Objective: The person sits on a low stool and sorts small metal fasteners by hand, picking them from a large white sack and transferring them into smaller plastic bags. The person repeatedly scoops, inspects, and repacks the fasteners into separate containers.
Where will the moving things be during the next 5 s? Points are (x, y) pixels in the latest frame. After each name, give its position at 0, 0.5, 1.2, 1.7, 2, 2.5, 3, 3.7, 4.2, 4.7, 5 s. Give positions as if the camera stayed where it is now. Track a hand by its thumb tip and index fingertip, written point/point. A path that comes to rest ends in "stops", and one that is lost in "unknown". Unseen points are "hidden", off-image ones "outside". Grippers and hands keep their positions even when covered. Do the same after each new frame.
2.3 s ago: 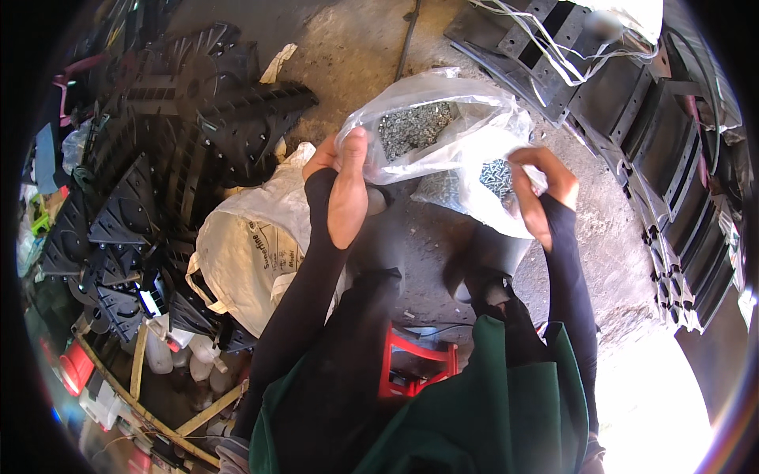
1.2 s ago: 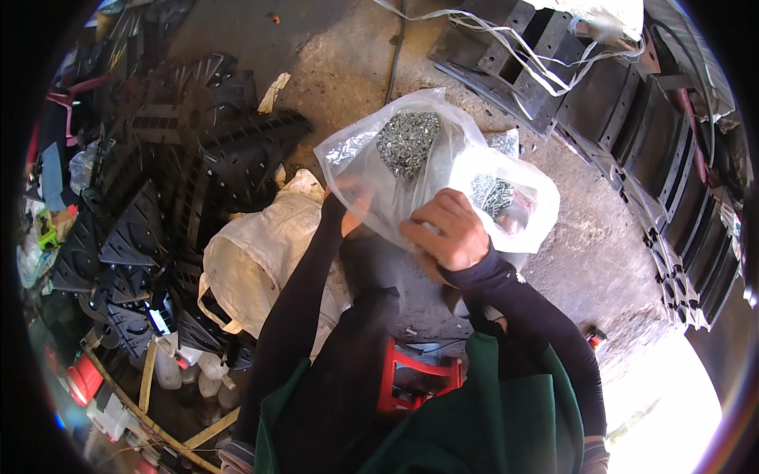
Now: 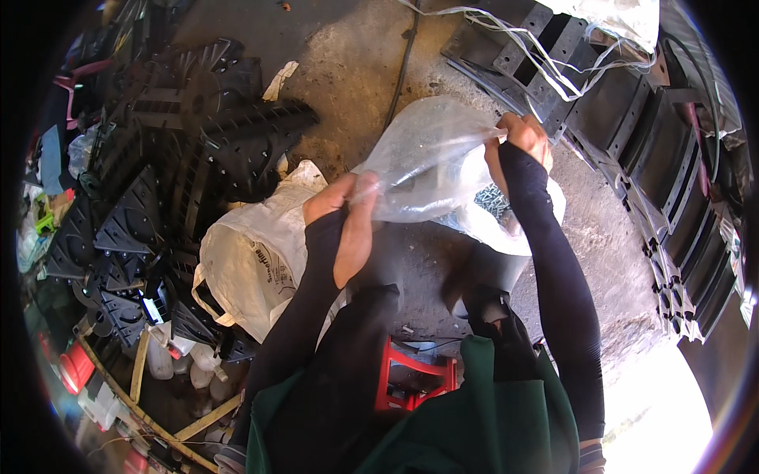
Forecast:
clear plastic bag of nuts: (425, 156) (416, 177) (401, 177) (419, 172) (416, 166) (415, 167) (406, 152) (398, 129) stops
whitish plastic bag of screws: (500, 211) (500, 211) (500, 211) (500, 211) (500, 211) (500, 211) (500, 211) (500, 211) (507, 187) (491, 191) (504, 196)
left hand: (366, 178)/(369, 190) (359, 184)/(362, 190) (330, 178)/(340, 187) (345, 173)/(349, 194) (340, 164)/(355, 172) (331, 166)/(344, 171) (304, 141)/(325, 152) (491, 232)/(505, 225) (436, 204)/(447, 189) (443, 240)/(439, 236) (456, 249)/(451, 248)
right hand: (486, 138)/(498, 128) (458, 171)/(500, 127) (455, 157)/(461, 135) (493, 145)/(493, 131) (481, 139)/(489, 133) (494, 137)/(497, 125) (487, 112)/(486, 94) (427, 256)/(439, 229) (513, 184)/(511, 173) (469, 200)/(460, 181) (454, 186)/(449, 189)

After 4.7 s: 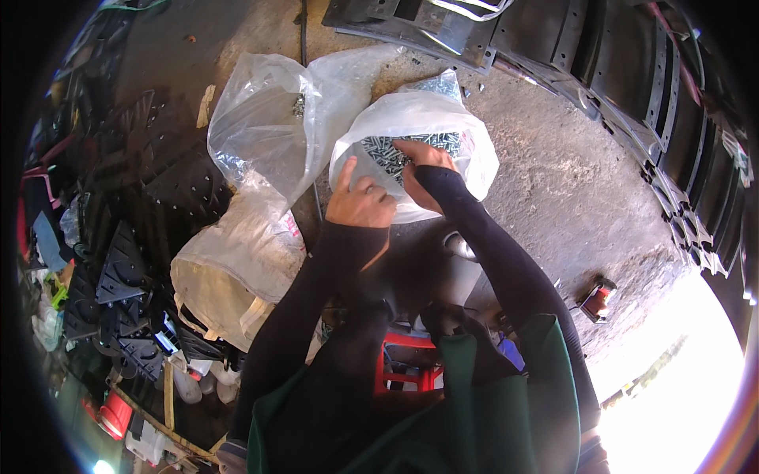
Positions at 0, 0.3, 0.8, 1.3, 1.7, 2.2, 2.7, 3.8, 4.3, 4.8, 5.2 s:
whitish plastic bag of screws: (413, 148) (418, 151) (405, 172) (418, 170) (418, 170) (418, 170) (418, 170) (418, 170) (415, 176) (420, 167) (420, 167)
handful of silver screws: hidden hidden hidden (420, 193) (427, 189) (438, 195) (440, 201) (439, 198) hidden hidden hidden
left hand: (386, 213)/(382, 210) (395, 221)/(390, 221) (390, 250)/(384, 253) (386, 212)/(397, 198) (399, 187)/(411, 161) (412, 188)/(421, 168) (426, 197)/(427, 191) (432, 209)/(428, 204) (377, 184)/(378, 186) (307, 223)/(322, 216) (186, 241)/(166, 216)
right hand: (410, 162)/(397, 145) (391, 152)/(390, 156) (362, 188)/(367, 201) (423, 167)/(403, 168) (440, 177)/(417, 168) (469, 164)/(427, 166) (468, 167)/(423, 169) (490, 172)/(423, 170) (459, 158)/(448, 142) (443, 181)/(440, 165) (443, 185)/(442, 165)

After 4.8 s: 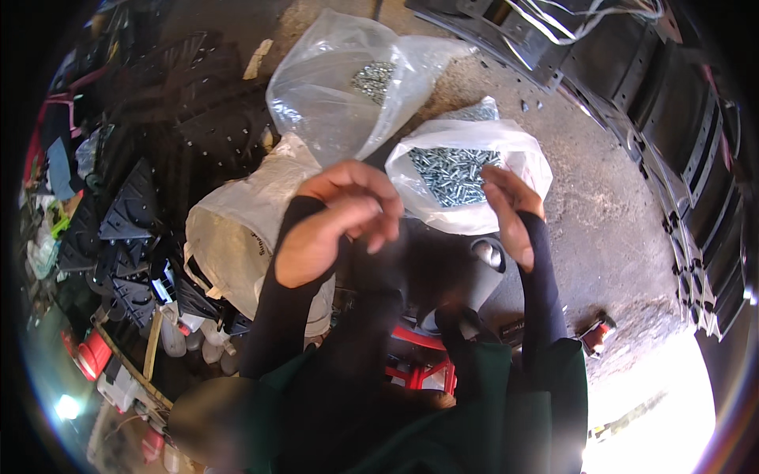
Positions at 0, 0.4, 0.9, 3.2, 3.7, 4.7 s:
white woven sack with handles: (247, 231) (247, 231) (273, 252) (678, 402) (613, 309) (592, 215)
left hand: (363, 194)/(381, 191) (220, 187)/(203, 155) (191, 273)/(188, 268) unknown
right hand: (490, 186)/(489, 169) (492, 190)/(494, 170) (341, 258)/(344, 244) (680, 410)/(684, 401) (706, 341)/(715, 319) (596, 273)/(610, 254)

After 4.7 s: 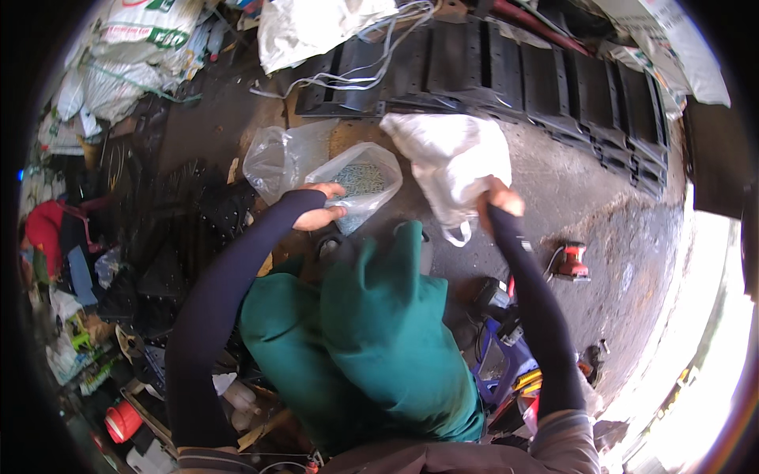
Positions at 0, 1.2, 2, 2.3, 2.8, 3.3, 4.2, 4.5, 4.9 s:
white woven sack with handles: (457, 164) (459, 168) (416, 146) stops
left hand: (343, 213)/(338, 189) (378, 242)/(371, 224) (352, 199)/(352, 193) (349, 202)/(352, 197) (341, 191)/(359, 185) (327, 189)/(353, 188) (308, 197)/(324, 197) (328, 190)/(354, 190) (374, 203)/(379, 201)
right hand: (484, 194)/(488, 177) (460, 115)/(466, 99) (369, 209)/(369, 193) (370, 200)/(370, 191) (377, 185)/(367, 184) (375, 190)/(363, 187) (367, 183)/(347, 189) (363, 182)/(343, 191) (549, 128)/(537, 148)

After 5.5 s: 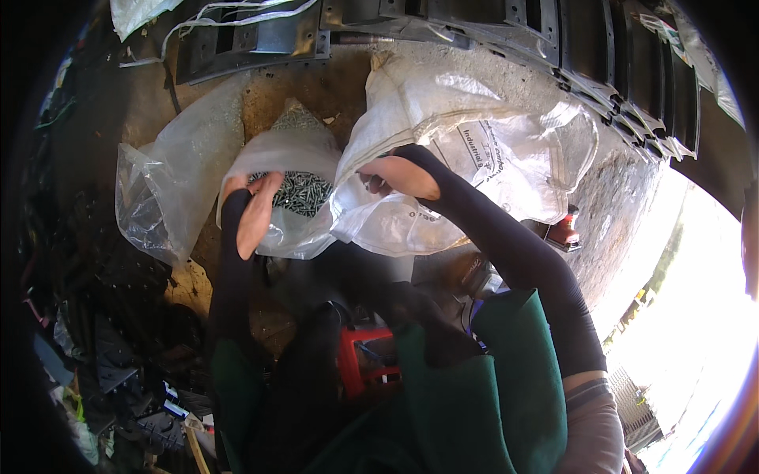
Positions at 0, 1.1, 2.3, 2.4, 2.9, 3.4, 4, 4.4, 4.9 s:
handful of silver screws: hidden hidden (286, 214) (284, 215) (258, 225) (263, 227) (276, 219) (278, 227) (275, 244)
small bunch of silver screws: hidden hidden hidden hidden (298, 204) (370, 222) hidden hidden hidden
left hand: (279, 174)/(274, 154) (299, 191)/(292, 176) (260, 203)/(287, 186) (259, 203)/(284, 186) (234, 211)/(257, 197) (241, 212)/(261, 205) (257, 206)/(278, 192) (259, 207)/(291, 198) (254, 220)/(282, 201)
right hand: (362, 166)/(361, 177) (382, 209)/(369, 195) (308, 169)/(286, 181) (308, 170)/(285, 183) (306, 172)/(281, 190) (430, 164)/(351, 195) (414, 211)/(396, 172) (296, 165)/(269, 186) (296, 182)/(271, 196)

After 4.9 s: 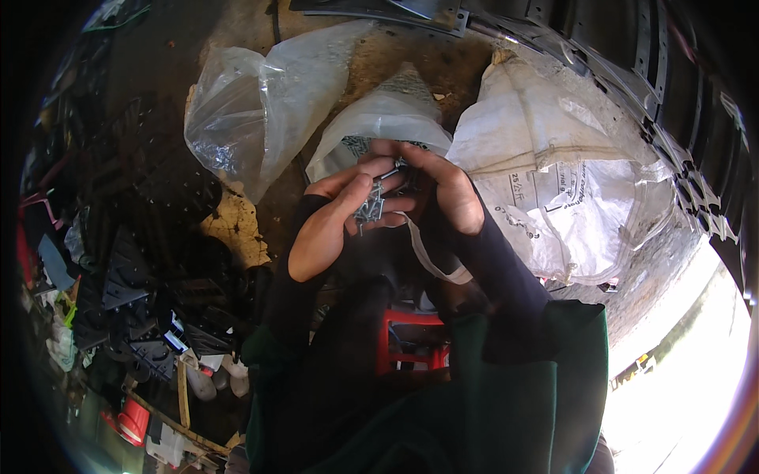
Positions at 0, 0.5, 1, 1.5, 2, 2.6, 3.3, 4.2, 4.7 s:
handful of silver screws: (372, 201) (351, 205) (362, 187) (380, 187) (362, 164) (350, 166) (485, 214) hidden hidden
small bunch of silver screws: hidden (411, 187) (571, 210) hidden hidden hidden hidden hidden hidden
left hand: (362, 170)/(388, 161) (334, 173)/(375, 169) (322, 167)/(380, 148) (343, 174)/(398, 144) (317, 157)/(374, 123) (303, 155)/(357, 125) (478, 243)/(521, 183) (470, 210)/(509, 176) (465, 204)/(499, 181)
right hand: (413, 146)/(375, 152) (416, 152)/(377, 156) (598, 194)/(563, 174) (539, 210)/(529, 184) (423, 167)/(397, 159) (406, 187)/(386, 180) (530, 239)/(514, 218) (499, 253)/(484, 230) (480, 267)/(470, 244)

